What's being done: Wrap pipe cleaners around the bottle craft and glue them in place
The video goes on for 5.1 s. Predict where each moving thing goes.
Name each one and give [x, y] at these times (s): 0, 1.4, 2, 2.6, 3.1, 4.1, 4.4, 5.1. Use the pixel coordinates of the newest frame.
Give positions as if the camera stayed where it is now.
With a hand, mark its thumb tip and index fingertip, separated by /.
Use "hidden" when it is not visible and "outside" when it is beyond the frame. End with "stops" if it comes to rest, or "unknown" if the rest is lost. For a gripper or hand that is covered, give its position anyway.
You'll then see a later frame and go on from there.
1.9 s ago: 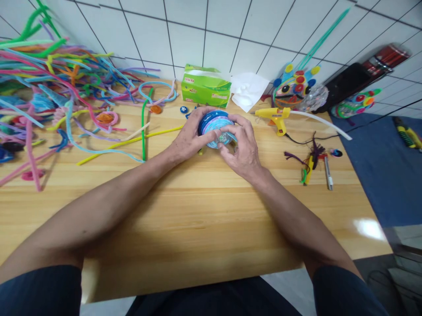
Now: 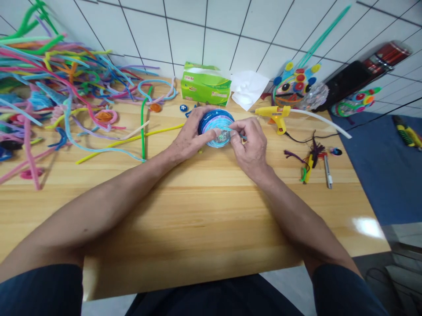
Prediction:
right hand: [231, 132]/[226, 130] [231, 134]/[223, 132] [216, 142]/[221, 128] [218, 142]/[223, 124] [216, 144]/[221, 127] [231, 136]/[220, 130] stops

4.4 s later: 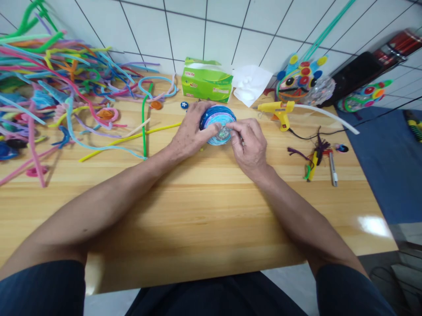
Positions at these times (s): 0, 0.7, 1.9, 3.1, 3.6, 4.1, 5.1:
right hand: [232, 132]/[221, 127] [232, 132]/[221, 129] [234, 132]/[222, 128] [222, 138]/[222, 125] [217, 139]/[224, 126] [226, 136]/[225, 127] [221, 139]/[225, 126]

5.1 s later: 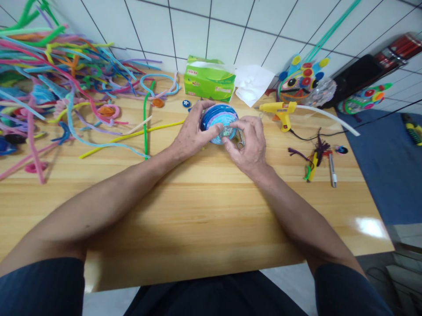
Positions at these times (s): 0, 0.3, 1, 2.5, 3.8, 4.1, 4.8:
left hand: [222, 129]/[215, 106] [222, 132]/[216, 105] [224, 130]/[217, 106] [227, 132]/[220, 108] [221, 132]/[221, 105] [221, 133]/[220, 104] [227, 135]/[224, 106]
right hand: [222, 138]/[227, 125] [222, 139]/[226, 123] [231, 134]/[227, 123] [236, 130]/[227, 126] [236, 129]/[227, 126] [238, 131]/[227, 128] [240, 132]/[230, 129]

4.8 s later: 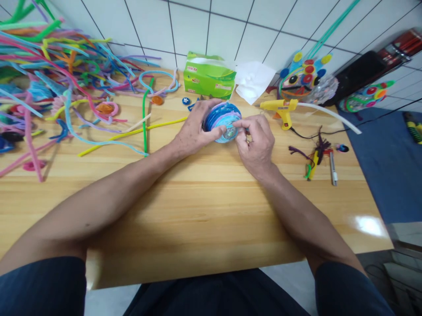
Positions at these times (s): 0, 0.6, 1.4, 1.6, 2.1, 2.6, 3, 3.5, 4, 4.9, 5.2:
yellow hot glue gun: [282, 109] [282, 109] [282, 109] [282, 109] [282, 109] [282, 109] [282, 109] [282, 108] [291, 104] [267, 132] [265, 134]
light blue pipe cleaner: [236, 128] [236, 129] [239, 130] [240, 130] [238, 128] [236, 129] [240, 126] [253, 123] [253, 123] hidden hidden
right hand: [240, 130]/[231, 127] [231, 129]/[227, 127] [233, 128]/[233, 129] [232, 126]/[234, 128] [233, 127]/[231, 128] [231, 127]/[227, 128] [234, 125]/[234, 126] [281, 118]/[290, 111] [280, 113]/[283, 109] [256, 139]/[264, 131] [256, 141]/[259, 132]

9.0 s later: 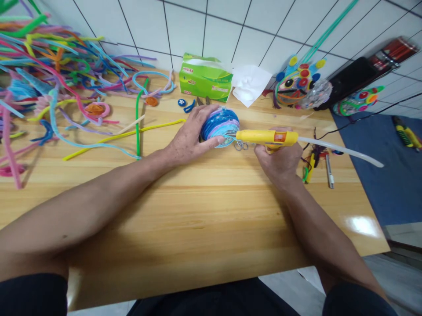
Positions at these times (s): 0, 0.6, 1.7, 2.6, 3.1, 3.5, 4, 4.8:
yellow hot glue gun: [269, 138] [270, 137] [269, 138] [270, 137] [270, 137] [287, 116] [277, 121] [275, 120]
light blue pipe cleaner: hidden hidden hidden hidden hidden [253, 130] [245, 131] [231, 133]
left hand: [223, 146]/[222, 108] [223, 146]/[222, 108] [223, 145]/[222, 108] [222, 145]/[222, 107] [223, 146]/[222, 107] [222, 140]/[222, 105] [223, 139]/[221, 106] [223, 136]/[219, 106]
right hand: [259, 146]/[262, 135] [259, 146]/[264, 135] [258, 146]/[263, 137] [261, 144]/[265, 134] [259, 145]/[264, 136] [275, 124]/[279, 122] [270, 134]/[279, 130] [234, 132]/[228, 132]

